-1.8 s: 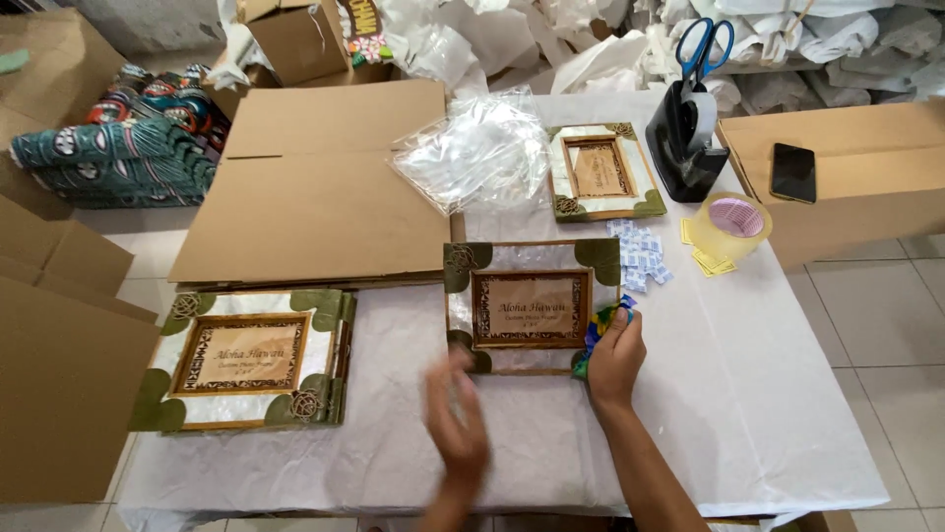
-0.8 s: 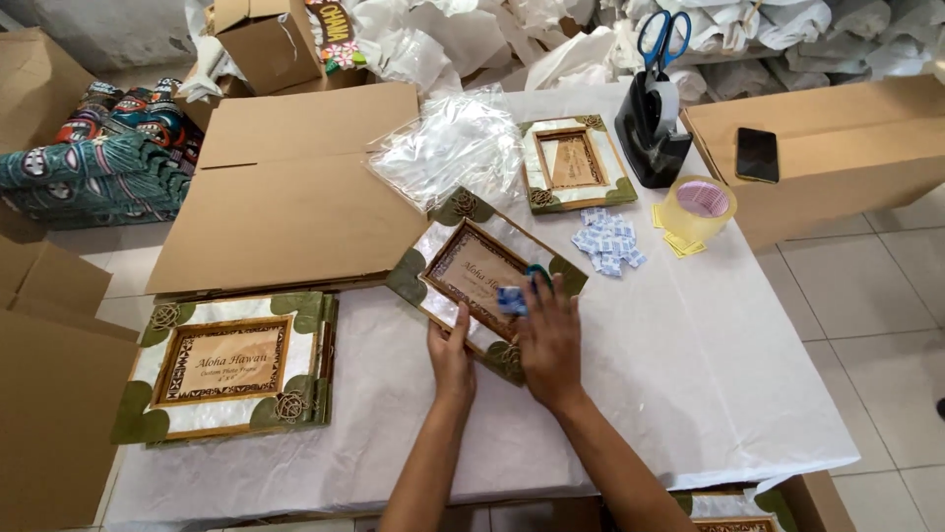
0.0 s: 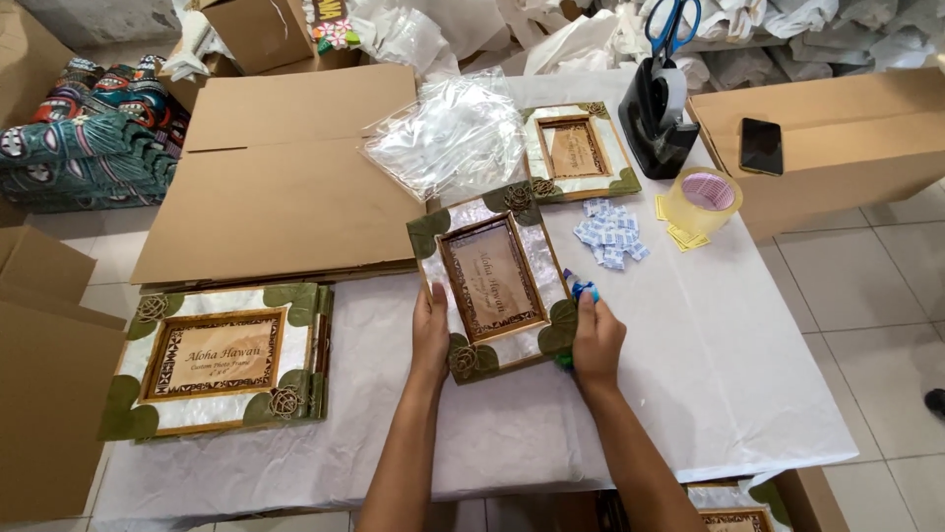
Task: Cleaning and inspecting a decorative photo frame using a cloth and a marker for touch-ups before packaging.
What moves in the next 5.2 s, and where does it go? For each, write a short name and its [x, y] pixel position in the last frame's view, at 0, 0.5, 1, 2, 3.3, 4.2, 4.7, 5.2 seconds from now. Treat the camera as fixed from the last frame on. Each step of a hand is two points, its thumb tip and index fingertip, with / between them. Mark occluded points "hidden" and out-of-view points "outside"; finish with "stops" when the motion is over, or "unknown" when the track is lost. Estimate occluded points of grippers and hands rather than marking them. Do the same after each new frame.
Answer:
green and pearl white photo frame: [493, 281] [507, 300] [507, 298] [494, 288] [544, 308] [541, 299] [496, 297] [492, 305]
blue and green floral cloth: [579, 303] [552, 273] [558, 252] [563, 317] [657, 318] [646, 328] [493, 380] [532, 338]
left hand: [439, 282]/[440, 267] [454, 286]/[469, 295] [454, 287]/[462, 277] [439, 282]/[458, 294] [406, 287]/[449, 279] [442, 289]/[456, 297] [443, 329]/[455, 265] [421, 290]/[444, 267]
right hand: [590, 295]/[580, 329] [569, 294]/[586, 254] [558, 247]/[572, 202] [565, 317]/[557, 329] [639, 303]/[633, 293] [598, 326]/[595, 323] [497, 381]/[469, 349] [544, 313]/[538, 281]

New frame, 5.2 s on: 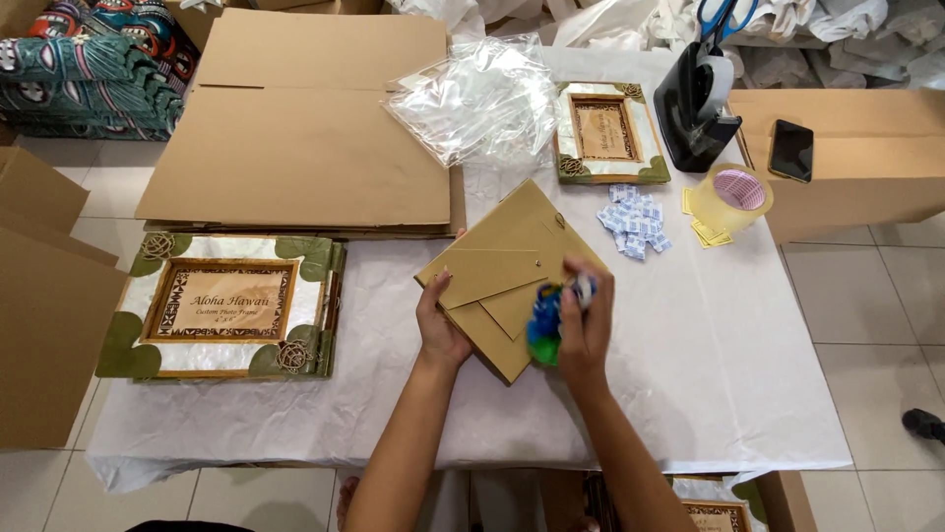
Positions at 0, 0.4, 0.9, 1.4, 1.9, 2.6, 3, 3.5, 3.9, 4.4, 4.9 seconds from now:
blue and green floral cloth: [552, 318] [510, 315] [561, 282] [503, 327] [580, 279] [526, 281] [496, 288] [484, 295] [476, 316] [513, 302] [527, 283]
left hand: [443, 258]/[466, 236] [437, 258]/[463, 240] [434, 260]/[471, 242] [402, 260]/[460, 241] [416, 266]/[478, 251] [415, 265]/[478, 250] [422, 271]/[481, 262] [431, 270]/[481, 270] [421, 263]/[478, 256] stops
right hand: [568, 294]/[565, 261] [464, 330]/[501, 272] [558, 258]/[595, 223] [470, 331]/[520, 264] [571, 263]/[616, 226] [461, 332]/[493, 268] [447, 339]/[464, 279] [445, 346]/[451, 291] [461, 355]/[445, 316] [529, 309]/[507, 292] [515, 311]/[499, 276]

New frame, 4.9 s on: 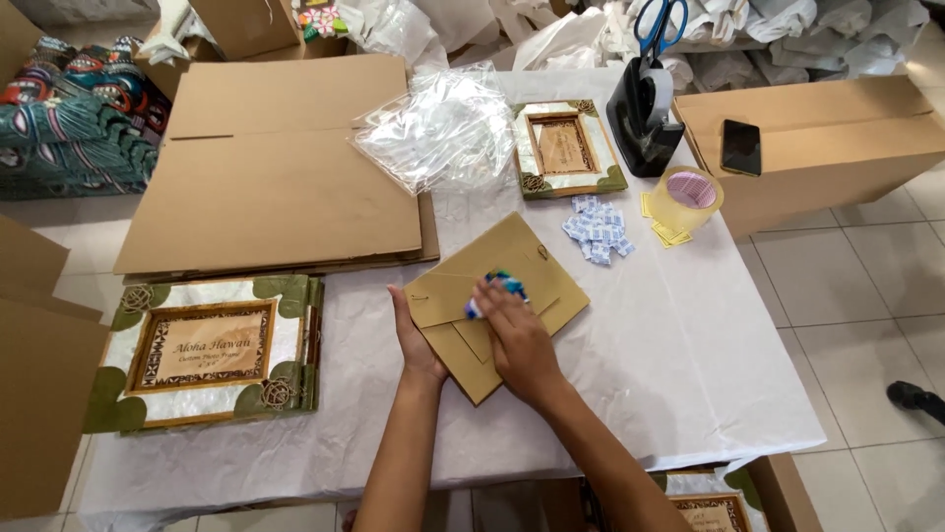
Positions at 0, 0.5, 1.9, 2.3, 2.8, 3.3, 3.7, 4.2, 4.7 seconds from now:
blue and green floral cloth: [498, 294] [482, 251] [512, 258] [480, 265] [444, 318] [462, 343] [506, 327] [464, 370] [566, 293]
right hand: [489, 323]/[470, 290] [454, 287]/[454, 246] [502, 262]/[506, 219] [437, 314]/[449, 262] [415, 372]/[410, 322] [444, 381]/[443, 333] [503, 354]/[491, 322] [465, 397]/[442, 372] [546, 317]/[549, 278]

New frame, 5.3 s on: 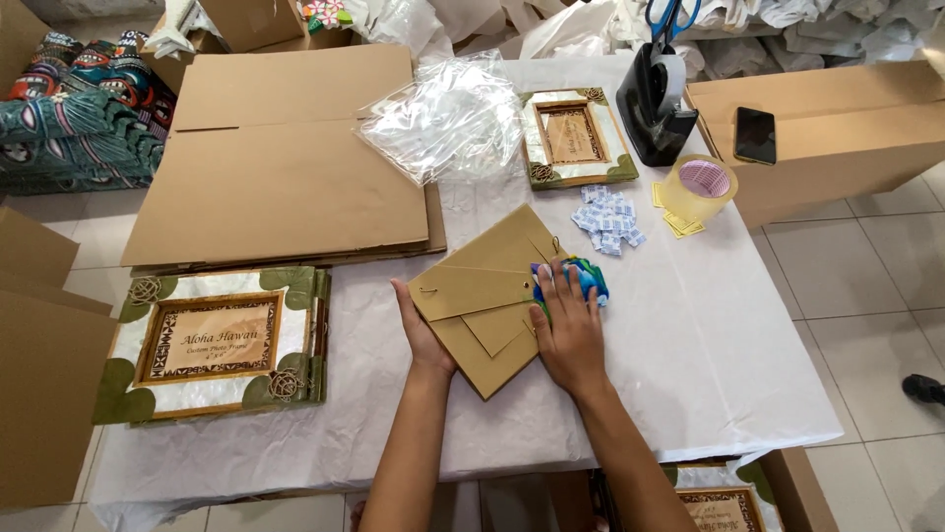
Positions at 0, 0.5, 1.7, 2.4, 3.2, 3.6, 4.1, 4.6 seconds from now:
green and pearl white photo frame: [503, 299] [502, 300] [522, 305] [520, 274] stops
blue and green floral cloth: [571, 282] [596, 291] hidden [607, 307] [583, 287] [581, 289] [604, 279] [527, 277]
left hand: [393, 280]/[452, 259] [392, 277]/[449, 261] [493, 372]/[537, 367] [431, 312]/[430, 288] [449, 308]/[432, 278] [442, 312]/[426, 284] stops
right hand: [531, 307]/[539, 268] [601, 299]/[597, 276] [615, 285]/[591, 275] [615, 281]/[613, 273] [508, 314]/[530, 275] [551, 315]/[533, 298] [596, 300]/[591, 283] [503, 306]/[517, 266]

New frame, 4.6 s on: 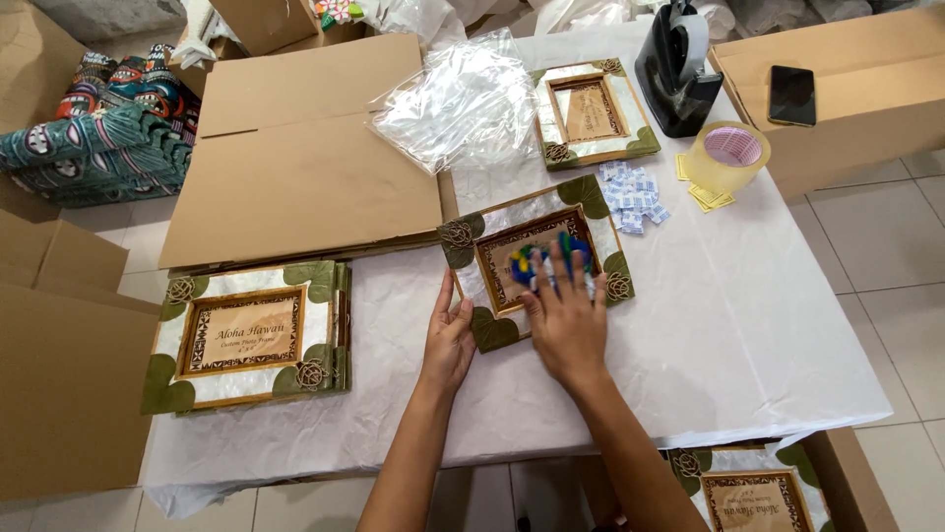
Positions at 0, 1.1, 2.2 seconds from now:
blue and green floral cloth: [546, 262] [512, 277] [574, 265]
right hand: [522, 292]/[536, 251] [485, 320]/[493, 274] [546, 295]/[568, 261]

